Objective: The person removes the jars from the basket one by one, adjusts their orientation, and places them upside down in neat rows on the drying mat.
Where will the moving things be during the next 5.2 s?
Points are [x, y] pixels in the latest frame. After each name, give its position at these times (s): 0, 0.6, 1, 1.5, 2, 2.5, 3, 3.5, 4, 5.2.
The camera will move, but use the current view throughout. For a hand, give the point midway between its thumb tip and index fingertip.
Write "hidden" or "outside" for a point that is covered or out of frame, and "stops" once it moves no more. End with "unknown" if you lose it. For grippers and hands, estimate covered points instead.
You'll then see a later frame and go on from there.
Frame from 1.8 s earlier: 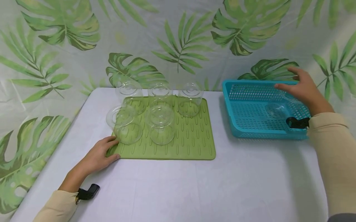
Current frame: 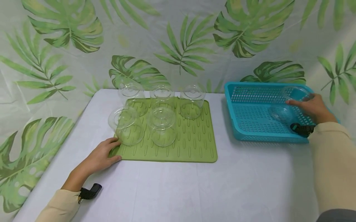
clear plastic jar: hidden [292, 82] [284, 75] [247, 84] [219, 105] [213, 112] [213, 115] [212, 114] [208, 118] [200, 124]

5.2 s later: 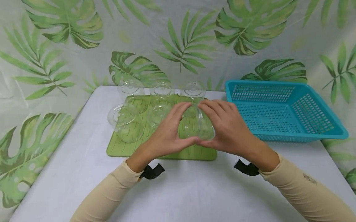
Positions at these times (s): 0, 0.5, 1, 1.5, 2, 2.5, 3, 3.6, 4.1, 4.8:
clear plastic jar: [200, 122] [198, 123] [198, 126] [201, 126] [203, 126] [200, 123] [199, 122] [200, 122] [212, 120] [226, 121]
left hand: [198, 121] [197, 122] [195, 126] [187, 127] [183, 125] [181, 120] [178, 119] [169, 123] [138, 125] [110, 126]
right hand: [199, 124] [197, 125] [199, 128] [207, 128] [215, 125] [215, 121] [216, 118] [219, 119] [230, 118] [240, 119]

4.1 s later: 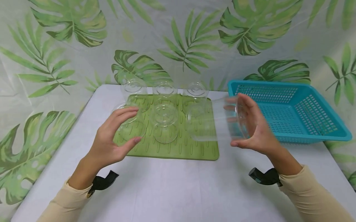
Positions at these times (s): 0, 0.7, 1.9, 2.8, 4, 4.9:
clear plastic jar: [216, 120] [230, 121] [226, 112] [203, 123] [197, 123] [196, 124]
left hand: [142, 124] [114, 125] [120, 141] [123, 144] stops
right hand: [234, 118] [244, 120] [234, 109] [207, 115] [198, 118] [240, 134]

